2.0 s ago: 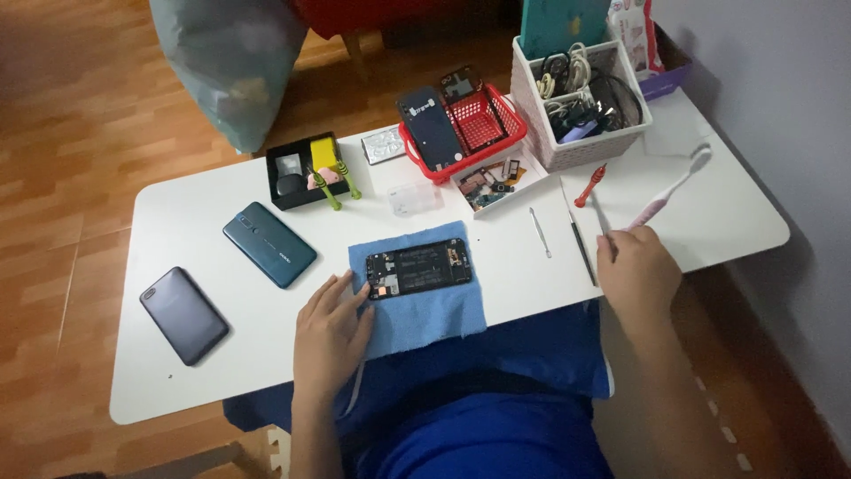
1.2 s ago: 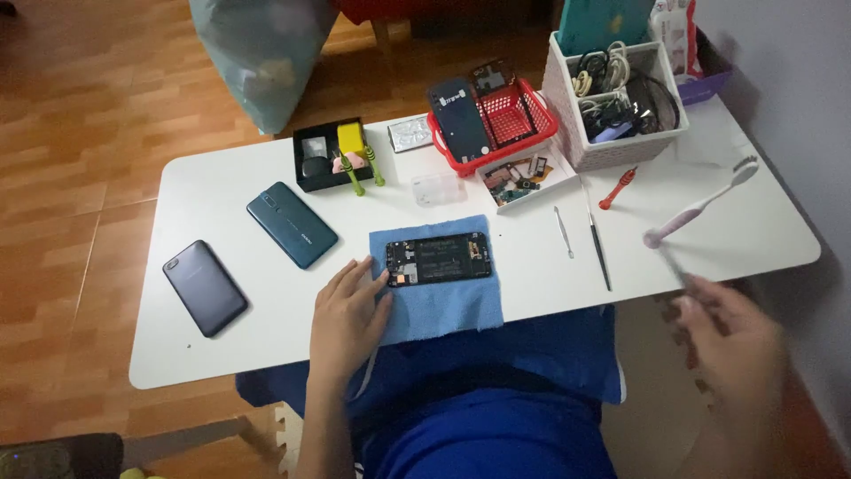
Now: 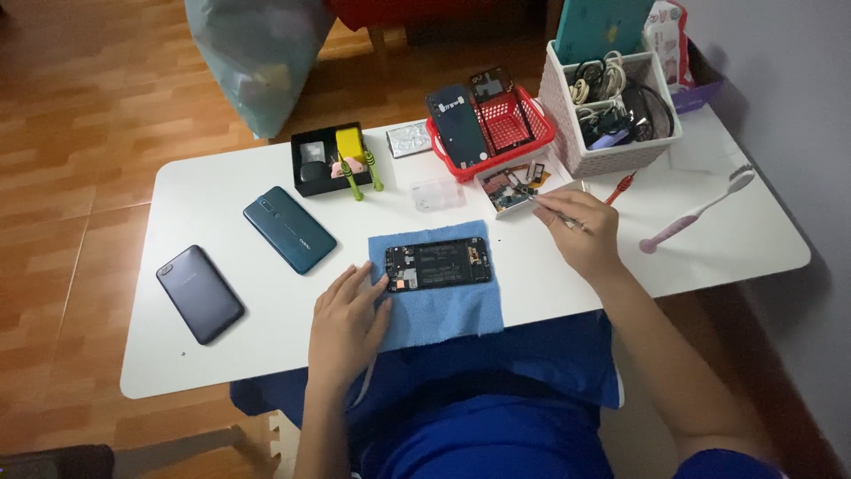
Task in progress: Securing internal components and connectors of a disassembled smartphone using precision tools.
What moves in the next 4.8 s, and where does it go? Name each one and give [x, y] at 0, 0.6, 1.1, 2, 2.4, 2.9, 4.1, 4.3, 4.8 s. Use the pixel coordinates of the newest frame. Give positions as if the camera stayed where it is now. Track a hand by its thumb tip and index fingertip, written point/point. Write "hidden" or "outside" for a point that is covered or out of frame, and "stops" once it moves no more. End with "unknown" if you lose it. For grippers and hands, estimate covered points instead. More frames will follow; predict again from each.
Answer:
metal tweezers: [553, 212] [545, 215] [550, 225] [548, 228] [502, 288] [464, 318] [563, 290] [562, 298] [486, 293]
phone motherboard with metal shields: [504, 185] [504, 185] [504, 185] [509, 194] [447, 254] [409, 278] [402, 279] [411, 293] [421, 313]
left hand: [387, 302]/[387, 280] [388, 303]/[388, 280] [389, 302]/[388, 281] [387, 303]/[387, 280] [389, 300]/[378, 272] [424, 302]/[397, 264] [399, 287]/[399, 283] [396, 290]/[406, 302] [413, 300]/[405, 304]
right hand: [532, 205]/[533, 197] [535, 208]/[530, 204] [525, 211]/[525, 205] [540, 235]/[536, 228] [512, 305]/[500, 299] [484, 340]/[466, 321] [551, 291]/[550, 280] [540, 303]/[534, 290] [461, 330]/[467, 297]

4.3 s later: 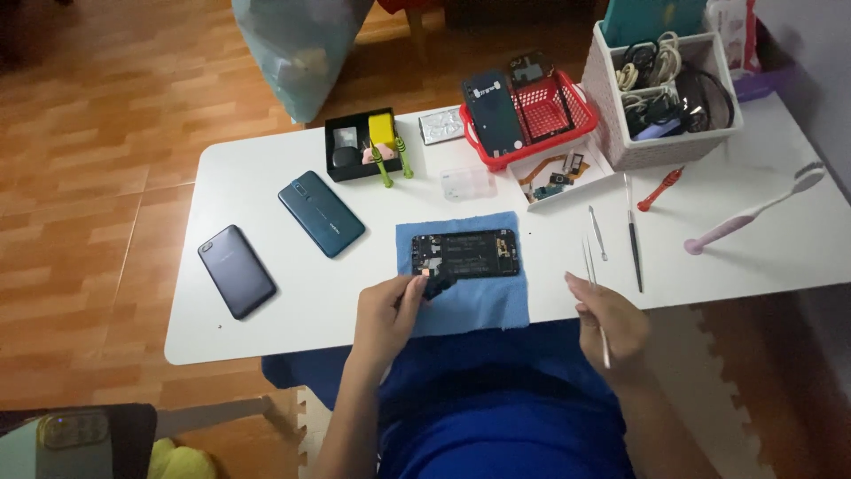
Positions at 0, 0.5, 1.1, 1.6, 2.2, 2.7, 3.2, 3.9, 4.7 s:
metal tweezers: [596, 298] [515, 289] [609, 261] [628, 183] [619, 180] [614, 187] [636, 190] [560, 160] [549, 157]
phone motherboard with metal shields: [437, 283] [447, 303] stops
small black camera module: [558, 178] [558, 178] [558, 178] [558, 178] [558, 178] [555, 178] [555, 174] [559, 168] [513, 233]
left hand: [423, 280]/[432, 292] [439, 291]/[431, 294] [452, 319]/[439, 288] stops
right hand: [572, 302]/[565, 288] [486, 324]/[495, 291] [645, 255]/[600, 242] [613, 181]/[610, 166] [605, 177]/[604, 170] [596, 178]/[595, 179] [620, 176]/[613, 180] [554, 182]/[560, 168] [553, 184]/[560, 168]

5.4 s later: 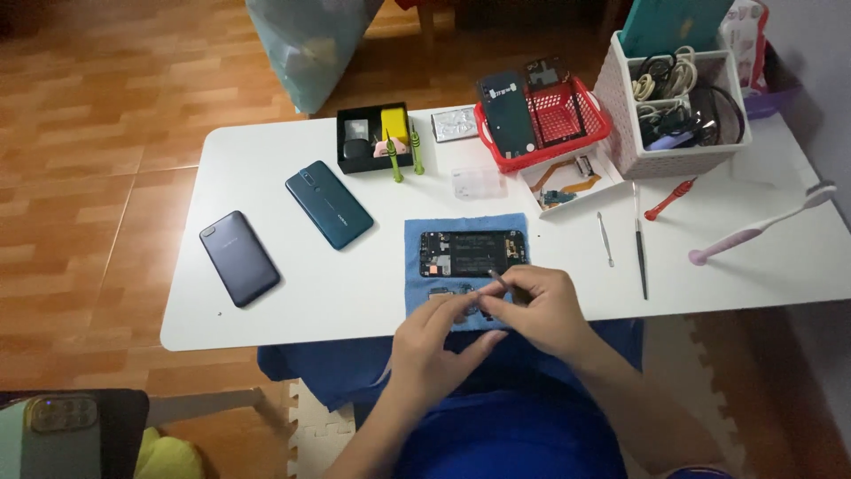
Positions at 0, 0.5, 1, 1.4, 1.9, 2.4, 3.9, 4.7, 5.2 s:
metal tweezers: [505, 285] [494, 285] [471, 269] [608, 266] [470, 276] [466, 279] [603, 280] stops
phone motherboard with metal shields: [449, 295] [449, 295] [454, 293] [460, 298] [451, 305] [452, 304] [452, 297] [451, 308] [461, 308]
left hand: [498, 329]/[477, 296] [469, 314]/[462, 284] [464, 320]/[462, 302] [452, 330]/[457, 319] [430, 333]/[442, 328] [470, 343]/[463, 317] [467, 321]/[470, 313] [449, 320]/[450, 286] [446, 313]/[451, 289]
right hand: [480, 298]/[477, 294] [473, 303]/[470, 301] [472, 288]/[478, 291] [581, 269]/[577, 268] [463, 295]/[470, 295] [462, 295]/[464, 289] [517, 308]/[508, 294] [473, 315]/[466, 307] [473, 307]/[471, 291]

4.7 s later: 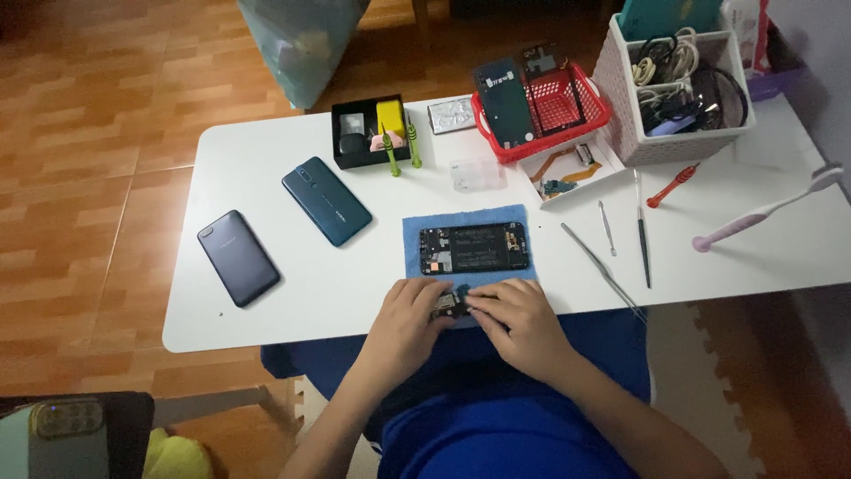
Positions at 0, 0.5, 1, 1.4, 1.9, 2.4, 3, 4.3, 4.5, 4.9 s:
phone motherboard with metal shields: [451, 303] [461, 304] [475, 288] [488, 288] [487, 291] [490, 299] [476, 307] [475, 313] [475, 315] [473, 322]
left hand: [449, 315]/[449, 282] [446, 309]/[450, 285] [463, 296]/[467, 267] [471, 295]/[474, 271] [473, 297]/[475, 277] [486, 303]/[486, 283] [476, 296]/[478, 287] [478, 302]/[480, 308] [484, 305]/[488, 316] [491, 314]/[486, 328]
right hand: [473, 310]/[466, 302] [473, 302]/[471, 286] [488, 281]/[493, 281] [502, 280]/[506, 265] [495, 285]/[491, 274] [498, 293]/[503, 279] [493, 300]/[492, 289] [491, 301]/[495, 323] [493, 298]/[500, 324] [497, 301]/[505, 330]

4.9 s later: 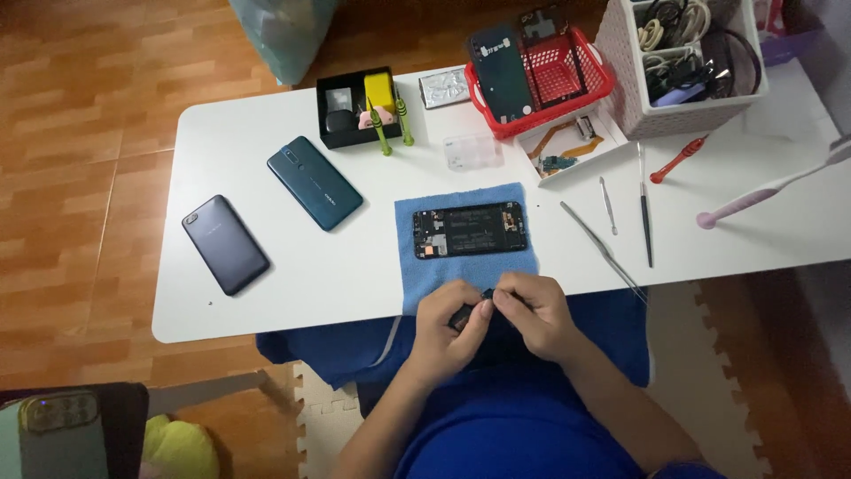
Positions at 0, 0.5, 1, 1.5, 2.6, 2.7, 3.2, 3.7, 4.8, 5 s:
phone motherboard with metal shields: [472, 307] [474, 319] [472, 317] [477, 310] [469, 273] [469, 269] [459, 228] [425, 222] [435, 233] [436, 234]
left hand: [490, 299]/[485, 314] [501, 310]/[498, 327] [494, 310]/[485, 324] [483, 299]/[480, 320] [466, 286]/[463, 275] [466, 281]/[460, 270] [408, 249]/[410, 226] [421, 242]/[416, 230] [439, 257]/[429, 213] [441, 261]/[427, 204]
right hand: [496, 285]/[505, 315] [497, 289]/[506, 323] [503, 290]/[487, 312] [499, 301]/[510, 337] [489, 287]/[484, 271] [482, 281]/[482, 268] [474, 225]/[473, 224] [445, 222]/[441, 221] [457, 210]/[450, 210] [462, 210]/[455, 208]

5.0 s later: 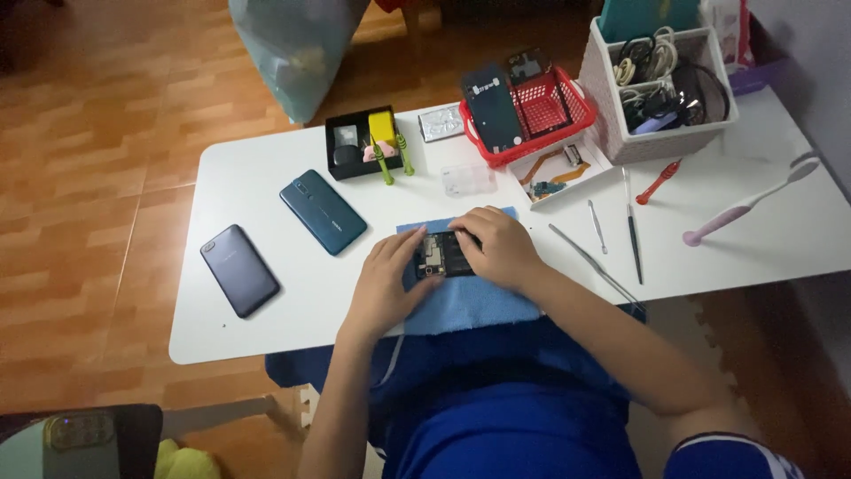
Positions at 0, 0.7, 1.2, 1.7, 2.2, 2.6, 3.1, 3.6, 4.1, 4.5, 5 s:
metal tweezers: [594, 266] [577, 254] [628, 265] [603, 265] [604, 263] [601, 261] [600, 262] [599, 263] [601, 266] [602, 267] [584, 261]
orange flex ribbon cable: [544, 158] [544, 158] [544, 158] [544, 158] hidden hidden hidden hidden hidden hidden [494, 198]
left hand: [438, 280]/[424, 227] [443, 288]/[423, 227] [460, 276]/[441, 224] [516, 222]/[515, 202] [528, 184]/[526, 174] [534, 185]/[533, 182] [532, 184]/[527, 180] [543, 180]/[528, 178] [549, 171]/[545, 166] [551, 168]/[550, 163] [490, 174]/[480, 159]
right hand: [457, 232]/[451, 230] [573, 256]/[575, 248] [624, 258]/[627, 270] [624, 268]/[603, 249] [629, 267]/[601, 252] [630, 263]/[598, 252] [629, 264]/[594, 257] [627, 263]/[592, 260] [627, 264]/[591, 263] [628, 265]/[593, 263] [577, 274]/[572, 267]

